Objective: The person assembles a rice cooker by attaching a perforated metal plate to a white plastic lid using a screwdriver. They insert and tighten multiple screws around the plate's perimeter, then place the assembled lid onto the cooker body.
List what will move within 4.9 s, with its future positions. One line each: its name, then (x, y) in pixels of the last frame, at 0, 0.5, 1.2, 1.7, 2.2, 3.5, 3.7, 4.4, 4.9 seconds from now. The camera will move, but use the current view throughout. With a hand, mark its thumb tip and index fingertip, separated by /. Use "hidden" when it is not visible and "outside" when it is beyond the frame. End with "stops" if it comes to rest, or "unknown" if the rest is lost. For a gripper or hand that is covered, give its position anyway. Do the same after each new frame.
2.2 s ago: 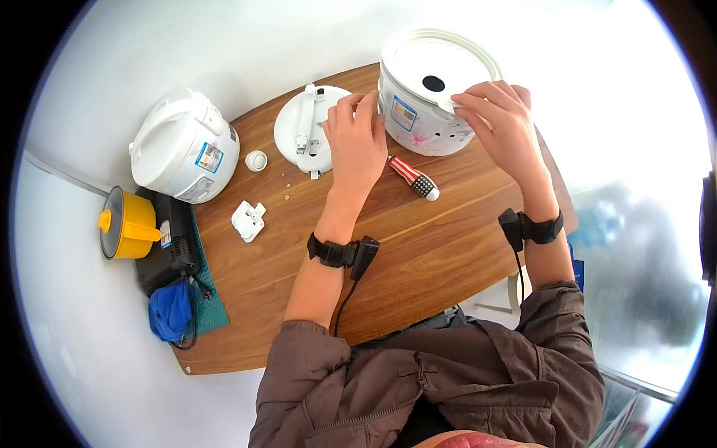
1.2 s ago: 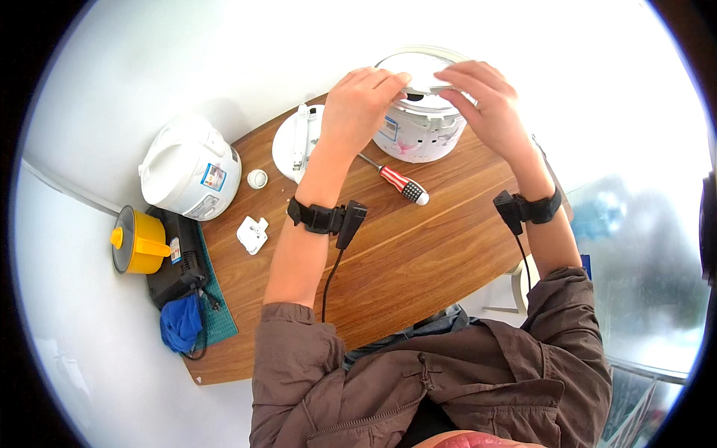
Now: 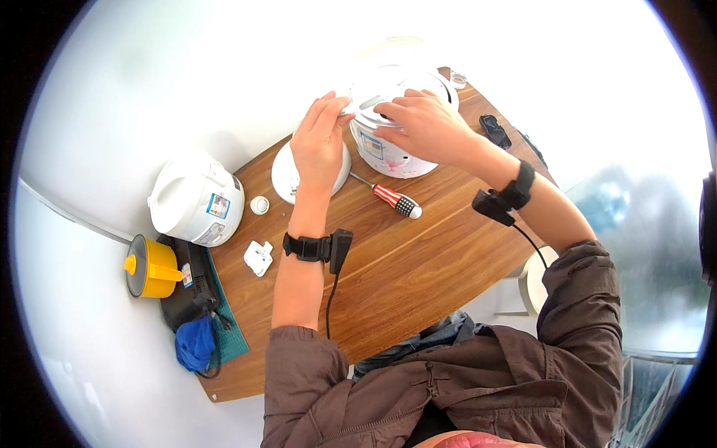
white round lid with perforated metal plate: (397, 81) (386, 81) (404, 99) (404, 98) (413, 95) (410, 98) (412, 97) (361, 96) (331, 137)
left hand: (337, 114)/(348, 99) (328, 121)/(336, 107) (371, 131)/(383, 120) (377, 132)/(389, 118) (366, 119)/(387, 112) (381, 130)/(392, 105) (389, 121)/(398, 99) (328, 137)/(312, 121) (291, 191)/(281, 173)
right hand: (378, 135)/(386, 116) (431, 109)/(410, 100) (461, 104)/(438, 90) (462, 111)/(456, 84) (476, 92)/(466, 74) (461, 112)/(431, 99) (457, 104)/(432, 91) (395, 65)/outside (400, 122)/(393, 94)

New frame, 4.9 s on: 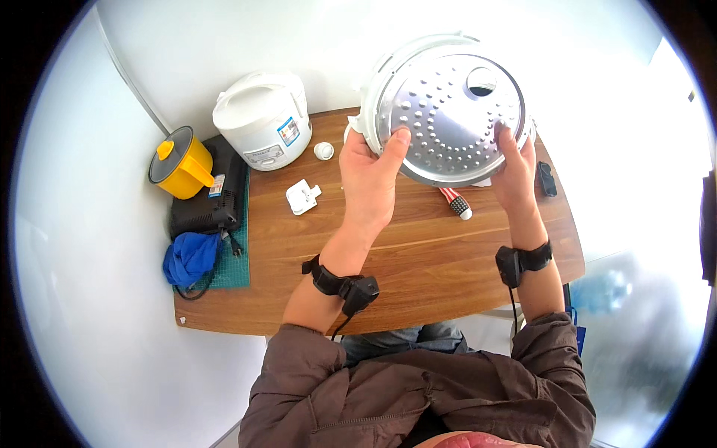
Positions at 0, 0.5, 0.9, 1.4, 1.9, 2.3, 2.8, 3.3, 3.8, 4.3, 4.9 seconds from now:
white round lid with perforated metal plate: (447, 111) (417, 155) (411, 180) (406, 181) (403, 179) (401, 183) (405, 185) stops
left hand: (404, 133)/(396, 117) (386, 183)/(380, 164) (382, 202)/(378, 189) (371, 205)/(370, 189) (361, 201)/(363, 187) (366, 203)/(365, 189) (359, 197)/(369, 184) (382, 205)/(374, 186) stops
right hand: (501, 126)/(496, 106) (461, 159)/(461, 143) (447, 179)/(447, 167) (445, 190)/(445, 170) (469, 189)/(443, 162) (443, 191)/(439, 168) (446, 189)/(444, 166) (443, 193)/(449, 166) (443, 193)/(448, 171) (444, 194)/(445, 174) (445, 195)/(442, 177)

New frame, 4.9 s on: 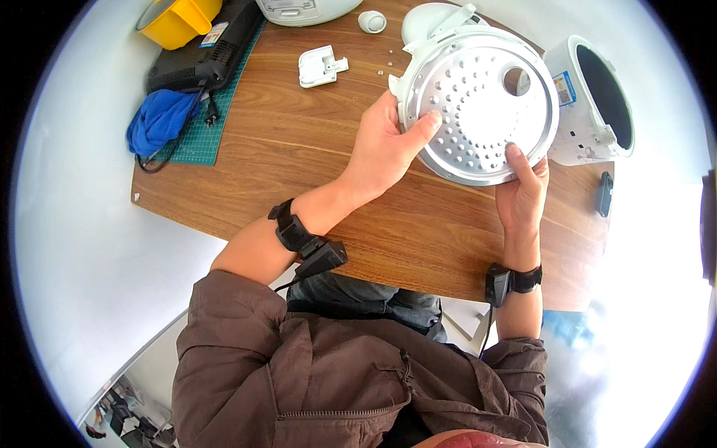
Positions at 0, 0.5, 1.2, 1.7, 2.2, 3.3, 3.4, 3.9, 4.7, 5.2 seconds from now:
white round lid with perforated metal plate: (478, 106) (479, 106) (474, 105) (486, 108) (492, 105) (461, 138) (461, 140) (478, 163) (480, 177) (476, 180)
left hand: (438, 117)/(437, 95) (437, 116)/(436, 92) (426, 109)/(410, 76) (429, 105)/(405, 77) (427, 100)/(406, 66) (417, 125)/(405, 104) (418, 123)/(407, 96) (408, 151)/(412, 143) (418, 195)/(432, 200) (418, 198)/(426, 210)
right hand: (514, 147)/(518, 124) (511, 145)/(521, 122) (501, 147)/(514, 125) (507, 151)/(522, 132) (538, 160)/(557, 139) (504, 152)/(514, 132) (503, 152)/(514, 130) (517, 160)/(540, 147) (527, 163)/(546, 151) (526, 163)/(542, 146)

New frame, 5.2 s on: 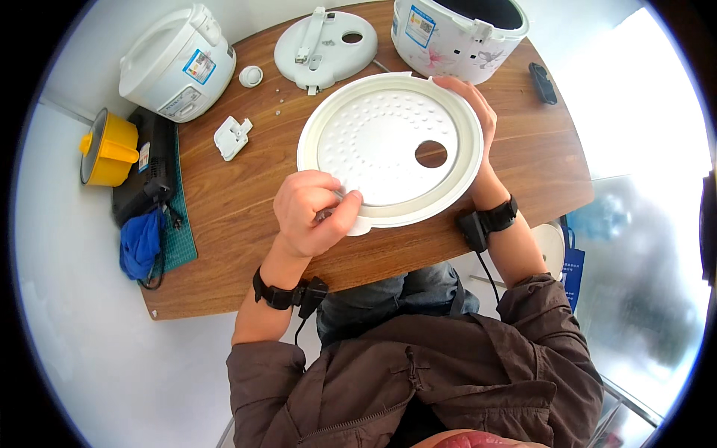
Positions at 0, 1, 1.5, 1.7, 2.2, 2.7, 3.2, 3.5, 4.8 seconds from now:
white round lid with perforated metal plate: (390, 150) (425, 132) (406, 142) (370, 116) (361, 175) (366, 192) stops
stars-and-stripes screwdriver: (381, 66) (381, 66) (381, 66) (381, 66) (381, 66) (381, 66) (381, 66) (363, 84) (335, 101)
small silver screw: (278, 112) (278, 112) (278, 112) (278, 112) (278, 112) (278, 112) (278, 112) (278, 112) (316, 113)
left hand: (351, 196)/(357, 202) (406, 192)/(409, 202) (374, 182)/(375, 177) (327, 134)/(309, 120) (320, 192)/(294, 177) (335, 211)/(300, 180) (314, 174)/(291, 161) (270, 113)/(267, 101) (308, 115)/(314, 110)
right hand: (435, 106)/(436, 81) (457, 94)/(465, 64) (438, 100)/(441, 75) (434, 108)/(431, 80) (399, 147)/(395, 121) (405, 172)/(399, 128) (419, 107)/(415, 81) (410, 94)/(406, 75) (405, 128)/(388, 111)

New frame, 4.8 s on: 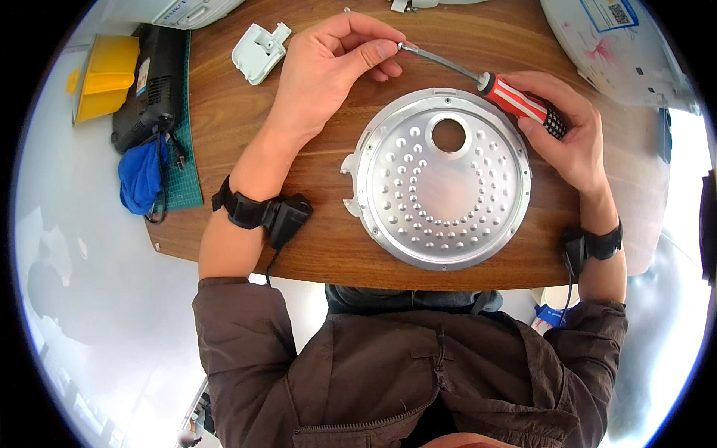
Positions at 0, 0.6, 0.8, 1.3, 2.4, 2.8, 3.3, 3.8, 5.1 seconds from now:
stars-and-stripes screwdriver: (504, 95) (511, 96) (522, 80) outside (535, 80) (505, 19) (466, 49) (502, 43) (598, 130)
small silver screw: (401, 46) (402, 44) (402, 39) (437, 58) (446, 102) hidden hidden hidden (451, 100)
left hand: (388, 45)/(399, 40) (389, 45)/(399, 36) (381, 44)/(388, 32) (429, 67)/(435, 51) (445, 101)/(446, 90) (433, 113)/(429, 89) (418, 116)/(424, 89) (436, 108)/(436, 84) (445, 107)/(446, 89)
right hand: (525, 119)/(512, 85) (526, 108)/(525, 73) (546, 85)/(559, 61) unknown

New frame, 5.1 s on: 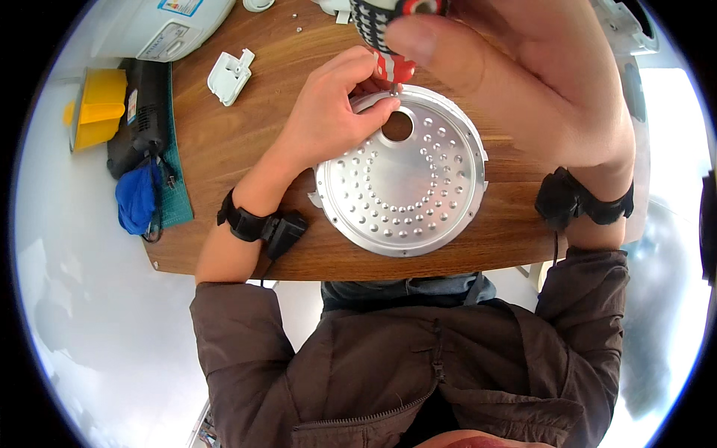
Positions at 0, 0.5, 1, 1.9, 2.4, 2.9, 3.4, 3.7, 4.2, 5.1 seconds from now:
stars-and-stripes screwdriver: (392, 56) (372, 58) (389, 37) (371, 60) (364, 53) (351, 58) (372, 50) (350, 74) (342, 75) (414, 57)
left hand: (390, 102)/(390, 85) (394, 100)/(388, 86) (397, 101)/(393, 84) (397, 96)/(391, 80) (394, 97)/(388, 84) (395, 97)/(391, 84) (395, 97)/(393, 82) (393, 97)/(389, 84) (392, 96)/(389, 84) (408, 90)/(404, 80)
right hand: (433, 61)/(381, 3) (428, 41)/outside (394, 2)/outside (372, 15)/outside outside outside (364, 36)/outside (334, 32)/outside (339, 48)/outside (439, 53)/(480, 1)

